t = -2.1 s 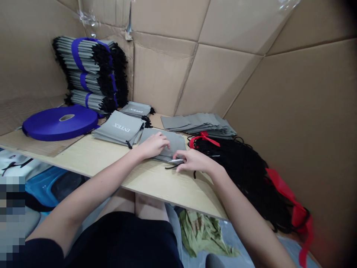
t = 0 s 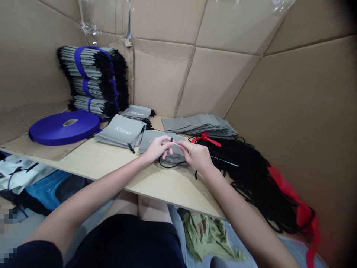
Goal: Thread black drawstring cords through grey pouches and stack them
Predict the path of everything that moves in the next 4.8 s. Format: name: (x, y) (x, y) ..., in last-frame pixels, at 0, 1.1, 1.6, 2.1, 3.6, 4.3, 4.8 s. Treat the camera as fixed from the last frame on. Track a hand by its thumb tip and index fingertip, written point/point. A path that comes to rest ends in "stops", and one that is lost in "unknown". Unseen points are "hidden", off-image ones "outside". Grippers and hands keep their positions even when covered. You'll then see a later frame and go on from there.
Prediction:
black drawstring cord: (170, 167) (174, 152) (184, 158) (173, 157) (180, 164) (190, 170) (191, 174)
long metal threading needle: (208, 156) (204, 150) (209, 155) (203, 155) (201, 158) (214, 161) (213, 161)
left hand: (176, 143)/(175, 144) (173, 140)/(172, 143) (177, 153)/(177, 152) (176, 141)/(176, 146) (182, 157)/(185, 159) (174, 157)/(172, 154) (176, 157)/(177, 156)
right hand: (181, 147)/(177, 145) (184, 143)/(183, 140) (191, 145)/(189, 146) (176, 154)/(177, 149) (175, 151)/(181, 156) (185, 155)/(187, 156) (184, 157)/(185, 158)

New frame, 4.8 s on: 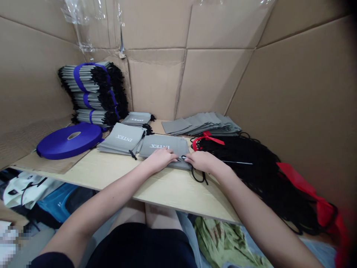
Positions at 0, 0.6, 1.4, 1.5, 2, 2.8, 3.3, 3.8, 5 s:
grey INTEX pouch: (165, 146) (164, 145) (178, 139) (180, 137) (179, 138) (185, 139) (180, 144) (165, 144) (168, 144)
long metal threading needle: (216, 161) (219, 158) (211, 153) (212, 153) (211, 153) (215, 153) (221, 157) (216, 157) (216, 151)
left hand: (177, 160)/(178, 159) (173, 154)/(175, 154) (173, 150)/(179, 147) (173, 151)/(179, 147) (172, 150)/(178, 146) (172, 150)/(179, 147) (175, 153)/(180, 152) (172, 151)/(176, 152) (174, 151)/(177, 150)
right hand: (186, 159)/(187, 161) (186, 156)/(189, 157) (187, 149)/(190, 150) (186, 149)/(189, 150) (185, 149)/(189, 150) (186, 150)/(190, 151) (185, 153)/(188, 152) (186, 151)/(184, 150) (186, 151)/(179, 150)

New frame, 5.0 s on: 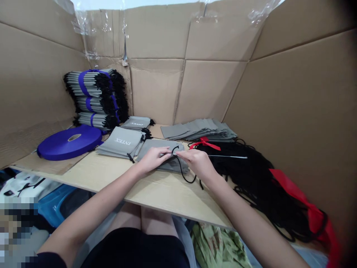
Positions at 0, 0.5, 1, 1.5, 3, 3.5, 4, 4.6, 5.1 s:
black drawstring cord: (185, 177) (185, 178) (184, 176) (182, 174) (190, 163) stops
long metal threading needle: (210, 156) (209, 161) (210, 160) (200, 151) (167, 147) (166, 145) (163, 146) (166, 145) (163, 143)
left hand: (170, 155)/(173, 154) (171, 159)/(174, 158) (173, 160)/(175, 160) (169, 155)/(171, 153) (144, 145)/(146, 147) (141, 143)/(140, 141) (140, 143)/(138, 144) (137, 139)/(138, 138) (135, 138)/(134, 141)
right hand: (181, 155)/(175, 154) (179, 158)/(177, 158) (177, 159)/(173, 152) (191, 153)/(191, 155) (186, 152)/(183, 153) (184, 150)/(188, 153) (180, 154)/(185, 157) (184, 150)/(188, 154) (182, 150)/(186, 153)

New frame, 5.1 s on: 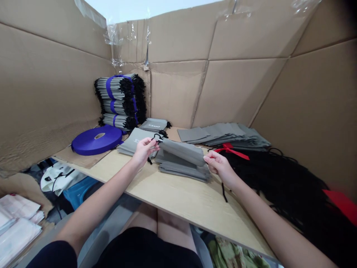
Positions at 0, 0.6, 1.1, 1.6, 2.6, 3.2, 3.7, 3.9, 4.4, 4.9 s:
grey INTEX pouch: (182, 153) (184, 152) (186, 154) (191, 148) (185, 154) (185, 153) (185, 152) (188, 152) (193, 153) (191, 151)
black drawstring cord: (215, 173) (214, 171) (147, 141) (170, 153) (217, 172) (219, 173) stops
long metal threading needle: (184, 147) (186, 148) (191, 149) (200, 143) (214, 160) (213, 158) (213, 153) (213, 153) (212, 155) (216, 151)
left hand: (156, 141)/(154, 144) (151, 139)/(151, 141) (145, 145)/(142, 151) (160, 144)/(166, 137) (169, 155)/(170, 155) (171, 155)/(171, 154) (172, 153)/(172, 152) (178, 152)/(177, 152) (181, 147)/(181, 147) (176, 142)/(176, 144)
right hand: (205, 157)/(209, 160) (207, 156)/(211, 160) (210, 156)/(215, 160) (215, 154)/(219, 159) (237, 146)/(230, 169) (214, 155)/(207, 148) (233, 145)/(218, 145) (219, 152)/(217, 142) (213, 157)/(210, 158) (220, 159)/(216, 146)

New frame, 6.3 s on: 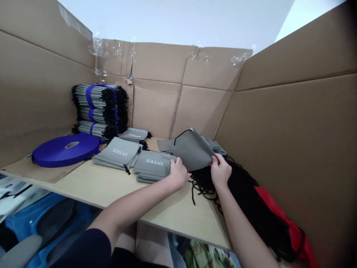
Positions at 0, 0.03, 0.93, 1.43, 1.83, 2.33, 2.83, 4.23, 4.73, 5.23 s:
grey INTEX pouch: (192, 150) (192, 150) (184, 163) (174, 162) (174, 164) (174, 166) (174, 167) (159, 159) stops
black drawstring cord: (181, 135) (181, 134) (159, 159) (161, 169) (163, 172) (153, 165) (153, 154) (170, 170) (179, 164) (180, 168)
long metal threading needle: (206, 144) (206, 144) (191, 157) (181, 156) (181, 159) (181, 160) (181, 161) (197, 163) (202, 163) (203, 165)
left hand: (189, 173)/(183, 170) (188, 174)/(184, 171) (141, 138)/(139, 144) (155, 150)/(153, 151) (157, 153)/(156, 152) (157, 156)/(158, 153) (144, 144)/(141, 141) (150, 156)/(145, 160) stops
right hand: (213, 157)/(211, 153) (214, 157)/(211, 153) (202, 164)/(199, 162) (195, 164)/(192, 159) (193, 165)/(189, 163) (191, 166)/(189, 167) (190, 165)/(188, 165) (217, 169)/(213, 172) (222, 171)/(219, 175) unknown

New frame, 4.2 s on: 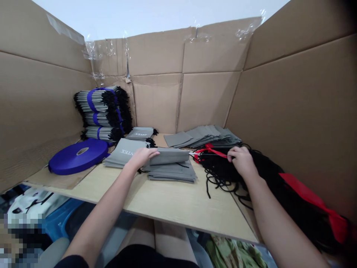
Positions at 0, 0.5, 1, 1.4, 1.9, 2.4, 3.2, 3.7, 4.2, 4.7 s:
black drawstring cord: (181, 165) (191, 158) (192, 163) (194, 166) (194, 163) (187, 164) (188, 165) (187, 166) (188, 167) (188, 168)
long metal threading needle: (209, 155) (215, 154) (217, 156) (218, 158) (222, 150) (218, 150) (217, 152) (218, 152) (218, 150) (215, 150)
left hand: (159, 154)/(155, 158) (158, 153)/(152, 159) (159, 154)/(153, 160) (157, 159)/(157, 154) (169, 155)/(170, 155) (162, 150)/(158, 152) (163, 150)/(157, 153) (163, 151)/(158, 154) (167, 154)/(162, 156) (168, 158)/(173, 155)

